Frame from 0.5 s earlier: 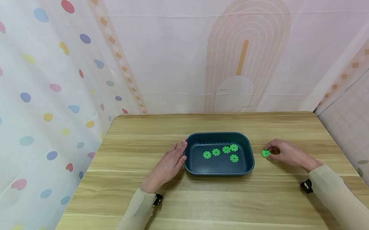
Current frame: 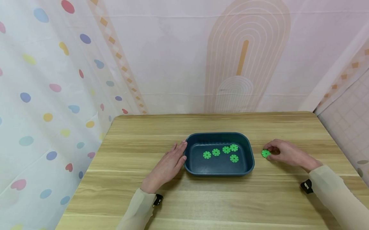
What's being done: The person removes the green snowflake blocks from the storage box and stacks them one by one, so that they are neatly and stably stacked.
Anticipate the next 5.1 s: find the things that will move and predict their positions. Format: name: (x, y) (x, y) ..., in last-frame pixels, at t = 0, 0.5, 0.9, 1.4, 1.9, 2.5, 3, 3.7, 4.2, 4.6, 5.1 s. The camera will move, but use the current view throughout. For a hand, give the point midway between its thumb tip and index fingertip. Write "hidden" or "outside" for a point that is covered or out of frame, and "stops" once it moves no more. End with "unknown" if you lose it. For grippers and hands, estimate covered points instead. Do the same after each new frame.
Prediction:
right hand: (255, 154) (258, 147) (256, 144) (239, 144) (215, 148) (201, 149) (197, 153) (198, 159) stops

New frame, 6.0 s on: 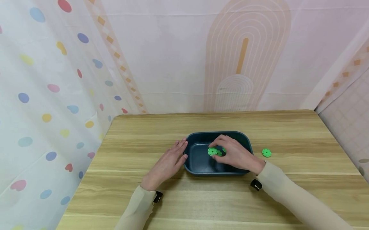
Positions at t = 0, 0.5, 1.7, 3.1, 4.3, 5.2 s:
green snowflake block: (212, 151) (218, 148) (239, 144) (266, 144) (268, 151) (267, 151)
right hand: (202, 152) (208, 150) (229, 145) (255, 144) (258, 150) (256, 151)

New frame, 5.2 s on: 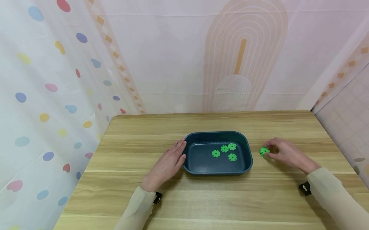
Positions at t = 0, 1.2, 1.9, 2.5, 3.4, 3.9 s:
right hand: (254, 151) (253, 152) (254, 150) (246, 144) (213, 149) unknown

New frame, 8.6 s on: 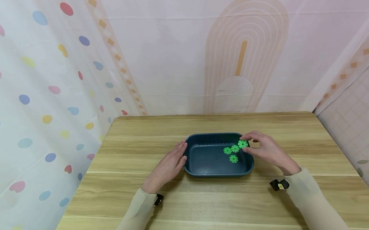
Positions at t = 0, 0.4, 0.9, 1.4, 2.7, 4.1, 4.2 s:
green snowflake block: (243, 144) (248, 144) (256, 144) (262, 147) (267, 152) stops
right hand: (232, 144) (237, 143) (245, 144) (251, 147) (257, 151) stops

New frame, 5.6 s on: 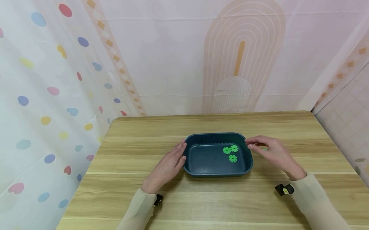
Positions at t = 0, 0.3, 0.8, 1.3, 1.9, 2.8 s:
green snowflake block: (227, 150) (227, 150) (227, 150) (227, 150) (219, 153) hidden
right hand: (238, 143) (230, 146) (219, 148) (212, 149) (206, 154) unknown

